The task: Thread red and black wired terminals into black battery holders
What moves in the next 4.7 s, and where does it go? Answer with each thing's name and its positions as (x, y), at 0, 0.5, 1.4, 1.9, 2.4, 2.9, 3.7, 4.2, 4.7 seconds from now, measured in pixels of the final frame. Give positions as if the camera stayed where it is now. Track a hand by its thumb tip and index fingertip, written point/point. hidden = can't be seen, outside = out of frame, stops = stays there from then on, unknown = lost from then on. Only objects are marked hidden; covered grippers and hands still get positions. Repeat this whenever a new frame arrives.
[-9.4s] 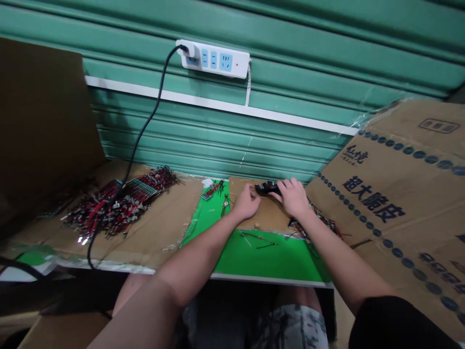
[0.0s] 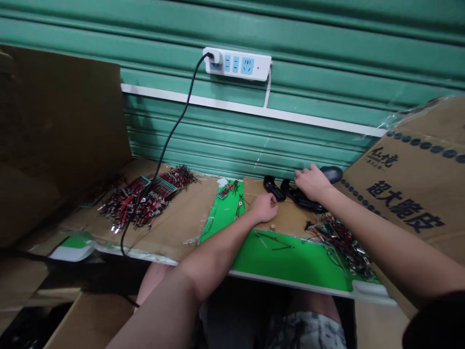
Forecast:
black battery holder: (325, 175) (326, 186) (329, 198) (327, 197) (319, 199) stops
black battery holder: (273, 188) (273, 188) (273, 188) (273, 188) (273, 188) (272, 187) (271, 191) (266, 190) (255, 196)
left hand: (276, 207)/(277, 204) (275, 207)/(276, 203) (274, 206)/(275, 203) (275, 207)/(275, 203) (271, 203)/(274, 202) (271, 204)/(272, 204) (274, 205)/(275, 206) (255, 181)/(255, 184) (254, 192)/(256, 189)
right hand: (303, 184)/(300, 187) (302, 184)/(302, 181) (301, 192)/(300, 188) (300, 191)/(303, 186) (286, 174)/(274, 168) (279, 199)/(273, 186) (277, 209)/(271, 192) (267, 205)/(264, 199) (265, 209)/(254, 198)

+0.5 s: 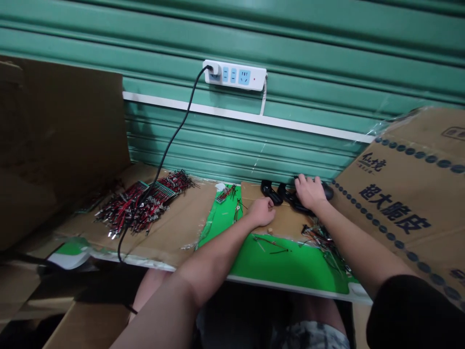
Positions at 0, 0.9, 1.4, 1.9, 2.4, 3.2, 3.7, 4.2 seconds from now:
black battery holder: (321, 191) (325, 202) (323, 201) (315, 204) stops
black battery holder: (270, 192) (270, 192) (270, 192) (270, 192) (270, 192) (269, 196) (264, 195) (253, 201)
left hand: (273, 212)/(274, 208) (272, 211)/(273, 208) (273, 212)/(273, 207) (269, 208)/(272, 206) (269, 209)/(270, 209) (272, 209)/(273, 211) (253, 186)/(253, 189) (252, 197)/(254, 194)
right hand: (299, 189)/(299, 186) (298, 197)/(297, 193) (297, 196)/(300, 191) (283, 179)/(271, 174) (277, 204)/(271, 191) (275, 214)/(269, 197) (265, 210)/(262, 203) (263, 213)/(252, 203)

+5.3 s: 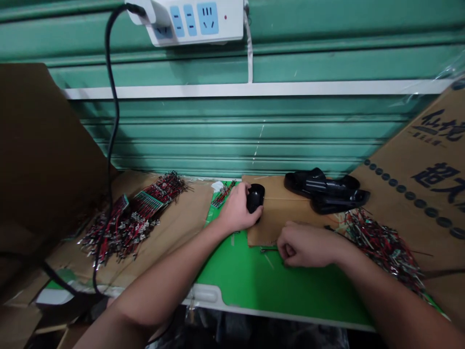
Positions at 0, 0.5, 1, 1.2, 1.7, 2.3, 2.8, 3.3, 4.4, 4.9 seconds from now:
black battery holder: (254, 199) (259, 200) (258, 194) (236, 181) (250, 197) (256, 202) (255, 202) (245, 187) (250, 199) (251, 200)
red and black wired terminal: (275, 249) (275, 251) (280, 263) (281, 265) (289, 252) (275, 196) (271, 200) (269, 202) (276, 195) (266, 204)
left hand: (260, 208)/(252, 190) (258, 214)/(249, 184) (258, 205)/(254, 191) (247, 181)/(242, 182) (262, 198)/(254, 193) (272, 207)/(262, 201) (273, 206)/(260, 199) (256, 195)/(248, 185) (269, 202)/(255, 195) (271, 204)/(260, 199)
right hand: (291, 262)/(289, 265) (289, 263)/(287, 263) (296, 263)/(289, 266) (299, 263)/(292, 269) (293, 274)/(291, 271) (273, 196)/(277, 196) (271, 200)/(276, 193) (269, 201)/(276, 193) (280, 189)/(285, 190) (269, 209)/(265, 204)

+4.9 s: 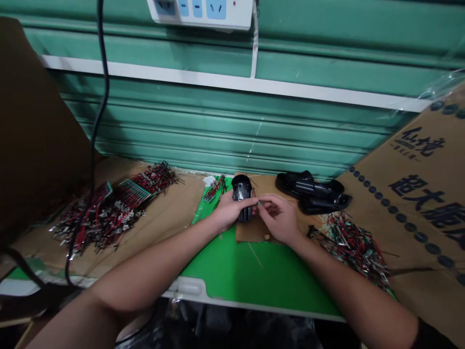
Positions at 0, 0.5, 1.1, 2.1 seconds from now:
left hand: (262, 201)/(251, 196) (260, 199)/(249, 196) (259, 198)/(248, 195) (256, 194)/(243, 193)

